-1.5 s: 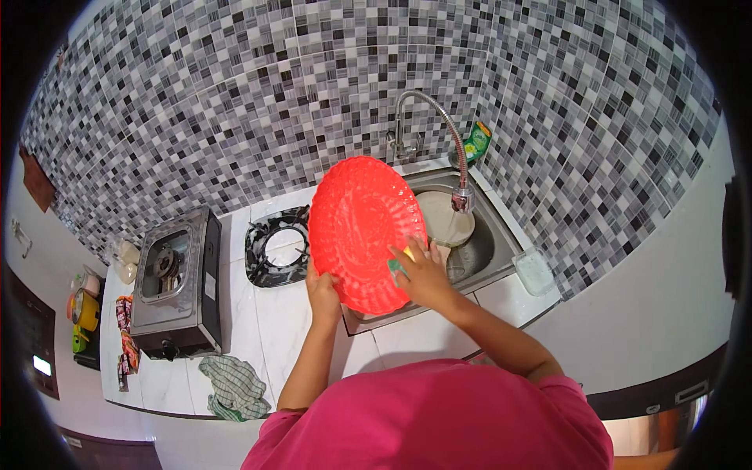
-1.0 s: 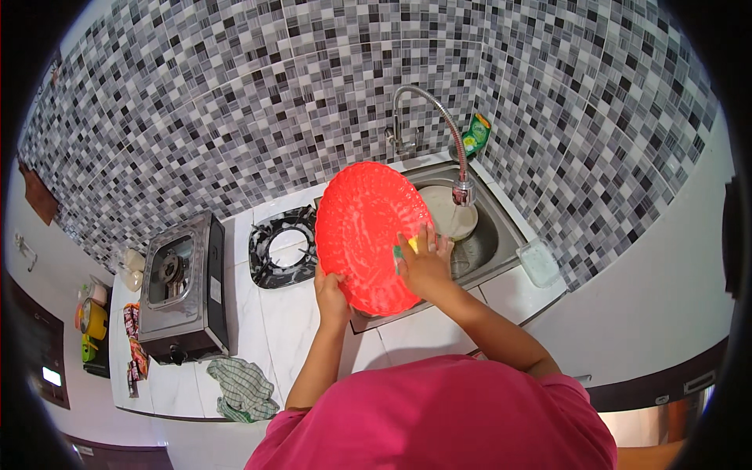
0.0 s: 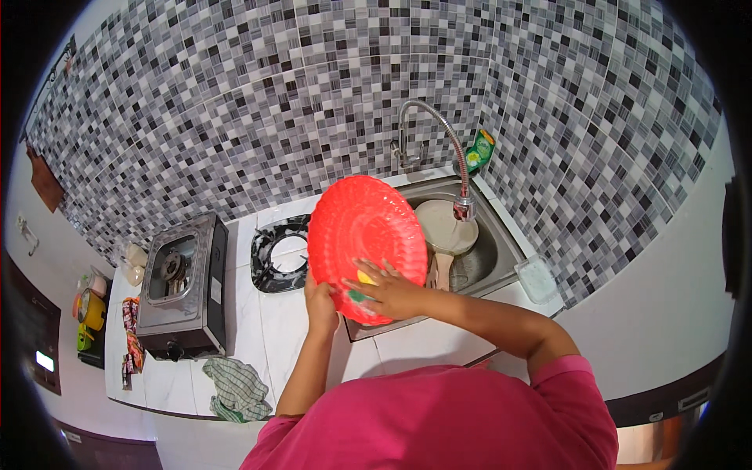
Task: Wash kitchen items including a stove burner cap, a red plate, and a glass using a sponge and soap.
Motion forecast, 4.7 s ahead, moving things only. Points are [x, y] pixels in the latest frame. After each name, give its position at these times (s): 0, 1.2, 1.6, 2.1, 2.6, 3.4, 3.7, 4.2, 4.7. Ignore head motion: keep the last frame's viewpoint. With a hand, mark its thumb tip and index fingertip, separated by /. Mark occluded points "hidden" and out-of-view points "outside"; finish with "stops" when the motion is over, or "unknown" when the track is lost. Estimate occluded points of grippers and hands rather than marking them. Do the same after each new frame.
red plastic plate: [367, 247] [366, 277] [389, 251] [396, 248] [398, 256] [345, 222] [372, 239] [376, 250] [362, 245]
yellow and green sponge: [362, 286] [393, 275] [423, 187] [358, 258] [357, 247] [434, 227] [382, 233] [405, 219] [422, 216]
left hand: [335, 289]/[329, 257] [365, 284]/[374, 269] [371, 281]/[370, 280] [366, 273]/[369, 265] [371, 281]/[375, 274] [307, 249]/[304, 231] [339, 260]/[341, 245] [335, 264]/[341, 249] [307, 255]/[317, 241]
right hand: [366, 303]/[347, 277] [397, 287]/[389, 276] [406, 200]/[406, 188] [356, 264]/[349, 243] [355, 242]/[348, 219] [439, 216]/[433, 212] [383, 236]/[382, 217] [398, 221]/[401, 202] [411, 208]/[408, 202]

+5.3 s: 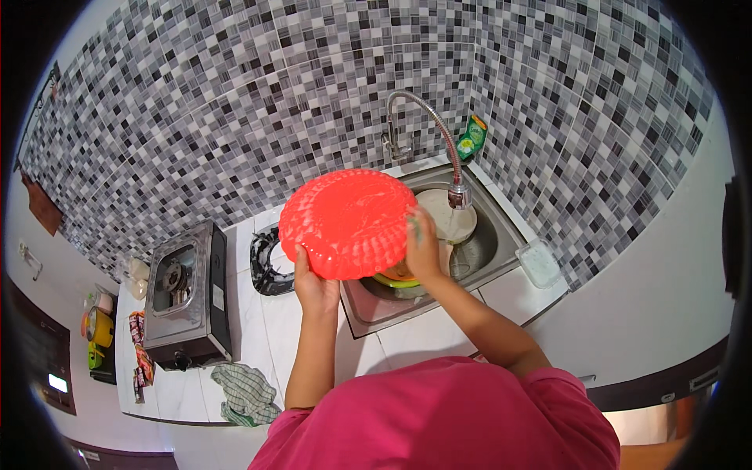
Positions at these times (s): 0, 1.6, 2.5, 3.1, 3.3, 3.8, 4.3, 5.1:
red plastic plate: [349, 222] [341, 209] [334, 197] [390, 249] [371, 247] [375, 251] [374, 251] [364, 226]
yellow and green sponge: [415, 227] [415, 241] [368, 283] [343, 236] [371, 207] [381, 186] [375, 186] [343, 250]
left hand: [298, 247]/[310, 231] [284, 212]/[293, 199] [292, 208]/[296, 194] [340, 253]/[347, 241] [329, 252]/[336, 238] [341, 254]/[351, 246] [339, 248]/[350, 243] [303, 227]/[328, 220]
right hand: [407, 227]/[406, 212] [420, 219]/[411, 216] [362, 287]/[356, 272] [344, 237]/[338, 220] [369, 211]/[365, 199] [360, 190]/[363, 186] [359, 186]/[355, 181] [339, 265]/[325, 245]

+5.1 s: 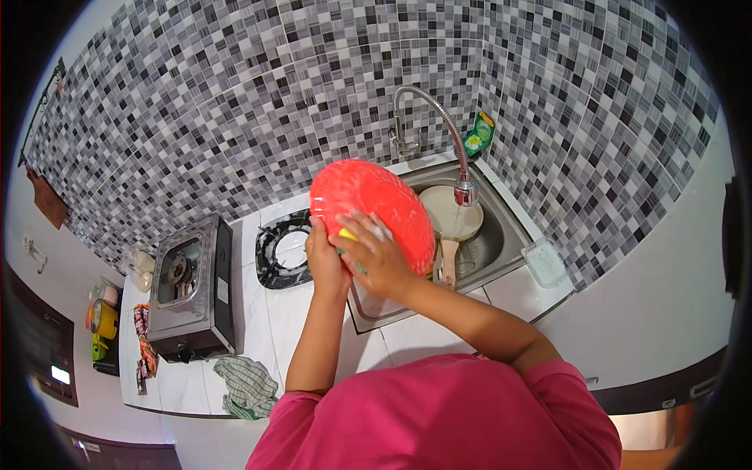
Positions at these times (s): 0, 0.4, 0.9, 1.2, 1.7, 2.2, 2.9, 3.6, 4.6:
red plastic plate: [374, 220] [352, 207] [370, 234] [374, 226] [363, 217] [354, 222] [374, 225] [390, 231] [387, 220]
yellow and green sponge: [351, 243] [401, 233] [432, 194] [445, 194] [432, 209] [418, 211] [397, 210] [356, 253] [344, 235]
left hand: [312, 219]/[337, 212] [277, 232]/[297, 214] [289, 225]/[309, 213] [292, 226]/[312, 212] [370, 254]/[366, 235] [351, 253]/[355, 236] [376, 274]/[375, 252] [374, 274]/[377, 258] [384, 281]/[384, 262]
right hand: [347, 258]/[334, 237] [393, 243]/[389, 224] [422, 187]/[424, 184] [431, 184]/[430, 193] [423, 200]/[419, 198] [404, 211]/[403, 200] [389, 220]/[385, 200] [359, 268]/[343, 251] [350, 248]/[334, 237]

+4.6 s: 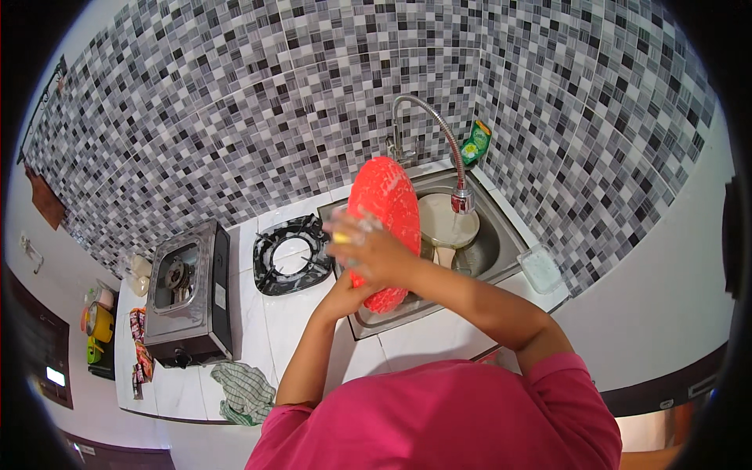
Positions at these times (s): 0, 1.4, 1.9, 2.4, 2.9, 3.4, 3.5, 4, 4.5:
red plastic plate: [385, 227] [373, 240] [376, 251] [399, 245] [409, 246] [406, 238] [393, 240] [381, 236] [364, 249]
yellow and green sponge: [343, 241] [426, 225] [403, 243] [412, 230] [408, 220] [425, 243] [428, 246] [440, 262] [438, 242]
left hand: [382, 287]/[383, 268] [354, 283]/[351, 265] [364, 269]/[353, 249] [388, 269]/[377, 246] [406, 275]/[406, 261] [400, 297]/[401, 289] [381, 299]/[390, 284] [325, 261]/[312, 245] [340, 300]/[337, 280]
right hand: [349, 254]/[333, 243] [417, 212]/[410, 220] [390, 243]/[389, 232] [402, 233]/[395, 217] [399, 219]/[388, 208] [438, 193]/[423, 192] [439, 197]/[419, 202] [427, 240]/[420, 243] [424, 239]/[433, 247]

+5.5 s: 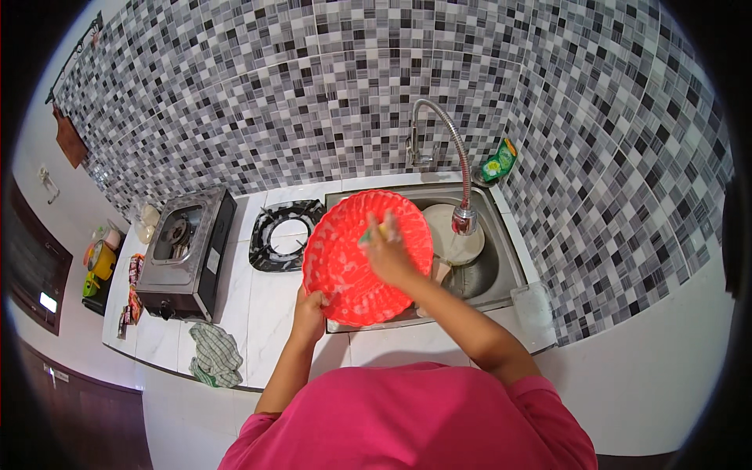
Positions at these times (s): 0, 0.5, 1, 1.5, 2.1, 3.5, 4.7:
red plastic plate: [367, 257] [379, 256] [382, 255] [384, 257] [385, 250] [360, 221] [373, 253]
yellow and green sponge: [374, 235] [382, 217] [391, 198] [386, 196] [350, 225] [368, 259] [405, 239]
left hand: [324, 300]/[325, 270] [336, 300]/[337, 269] [337, 299]/[338, 267] [339, 300]/[340, 267] [327, 273]/[337, 259] [324, 264]/[321, 246] [319, 275]/[328, 263]

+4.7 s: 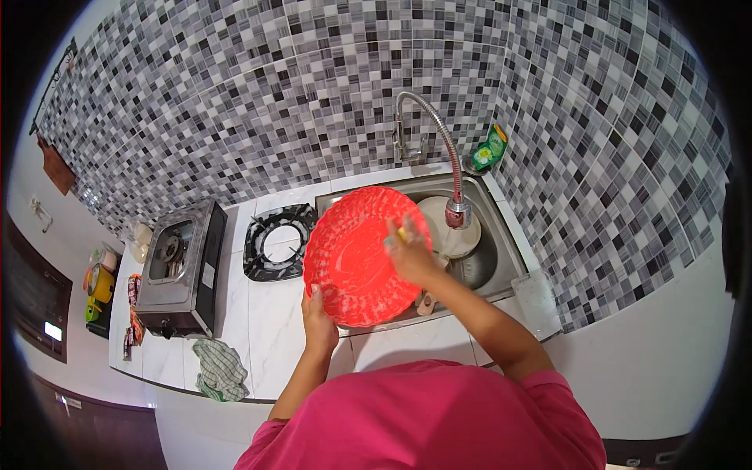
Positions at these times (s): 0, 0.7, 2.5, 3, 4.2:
red plastic plate: [367, 255] [371, 268] [352, 246] [354, 246] [277, 233]
yellow and green sponge: [399, 236] [382, 237] [381, 258] [376, 281] [422, 268]
left hand: [313, 283]/[322, 269] [310, 283]/[323, 272] [299, 272]/[310, 257] [297, 270]/[309, 259] [261, 268]/[260, 265]
right hand: [389, 249]/[392, 219] [375, 248]/[375, 217] [372, 273]/[375, 240] [370, 293]/[371, 277] [427, 252]/[423, 259]

